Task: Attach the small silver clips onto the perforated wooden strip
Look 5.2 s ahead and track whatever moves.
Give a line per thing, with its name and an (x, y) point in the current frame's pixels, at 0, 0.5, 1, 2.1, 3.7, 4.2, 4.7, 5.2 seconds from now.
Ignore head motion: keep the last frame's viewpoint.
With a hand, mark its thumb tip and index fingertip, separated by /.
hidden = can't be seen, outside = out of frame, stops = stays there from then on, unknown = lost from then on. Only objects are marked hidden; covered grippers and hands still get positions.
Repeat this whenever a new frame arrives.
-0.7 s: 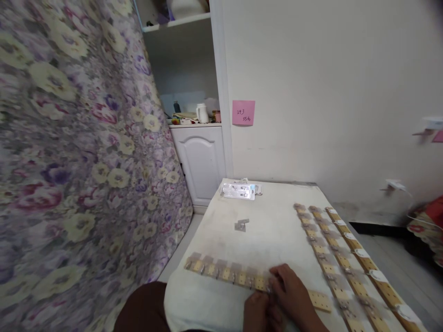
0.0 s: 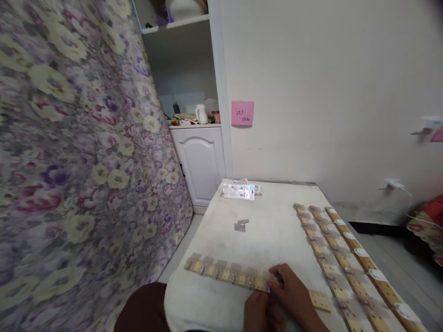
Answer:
perforated wooden strip: (253, 281) (253, 281) (244, 281) (235, 272) (242, 270) stops
silver clip with clear backing: (269, 283) (269, 282) (259, 274) stops
silver clip with clear backing: (243, 221) (243, 221) (243, 221) (243, 221) (245, 221) (298, 243) (289, 301) (287, 310)
left hand: (270, 288)/(273, 301) (270, 293)/(273, 301) (272, 301)/(273, 307) (276, 303)/(275, 309) unknown
right hand: (274, 282)/(272, 274) (274, 284)/(271, 275) (291, 302)/(286, 286) (279, 292)/(276, 286) (247, 224)/(246, 226) (299, 247)/(301, 249) (298, 304)/(293, 308) (298, 310)/(289, 307)

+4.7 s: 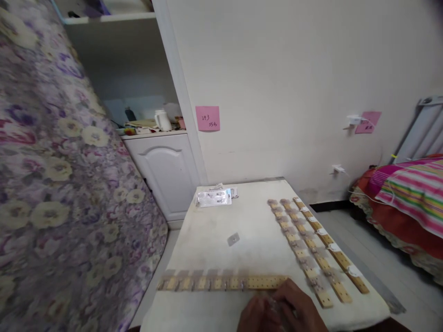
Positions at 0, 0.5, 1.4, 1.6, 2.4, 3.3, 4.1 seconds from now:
silver clip with clear backing: (273, 302) (272, 313) (274, 315) (271, 308) (262, 283) stops
left hand: (263, 296)/(270, 308) (270, 312)/(265, 316) (267, 321)/(267, 322) (266, 315)/(263, 317) (261, 299)/(254, 301) (262, 303)/(260, 296) (264, 304)/(261, 299)
right hand: (281, 303)/(277, 308) (282, 308)/(274, 308) (282, 307)/(278, 302) (277, 296)/(274, 296) (267, 275)/(263, 272) (265, 279)/(263, 274) (264, 282)/(261, 273)

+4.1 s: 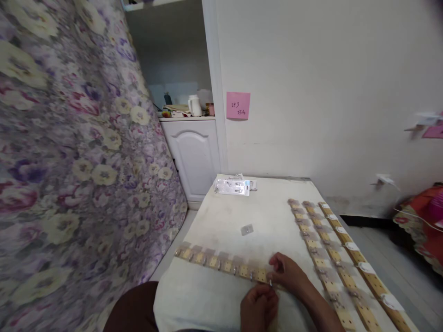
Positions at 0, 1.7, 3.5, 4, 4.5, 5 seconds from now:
silver clip with clear backing: (246, 230) (270, 253) hidden hidden (299, 298) (296, 286)
right hand: (273, 277)/(271, 267) (283, 264)/(278, 266) unknown

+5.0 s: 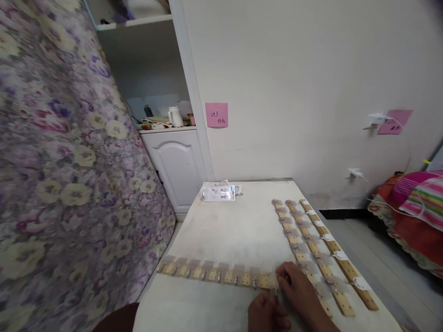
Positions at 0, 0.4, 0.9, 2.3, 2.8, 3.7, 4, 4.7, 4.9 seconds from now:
silver clip with clear backing: (276, 285) (275, 287) (272, 309) (276, 280) (275, 279) (275, 279) (275, 279) stops
left hand: (276, 292)/(275, 303) (277, 298)/(274, 307) (280, 319)/(271, 330) (279, 291)/(278, 301) (276, 289)/(278, 296) (275, 289)/(277, 293) (274, 290)/(277, 295) (274, 303)/(276, 309) (271, 308)/(272, 315)

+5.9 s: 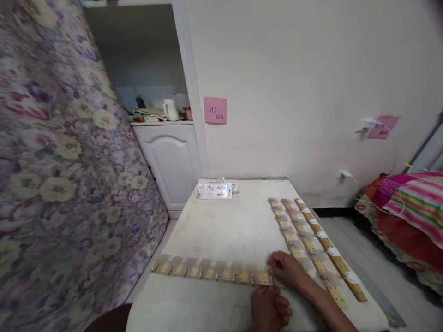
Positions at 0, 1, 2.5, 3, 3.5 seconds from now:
perforated wooden strip: (218, 274) (218, 274) (215, 273) (214, 270) (246, 249)
right hand: (275, 273)/(270, 267) (275, 278)/(271, 268) (226, 284)/(221, 262) (226, 281)/(220, 263) (253, 256)/(247, 246)

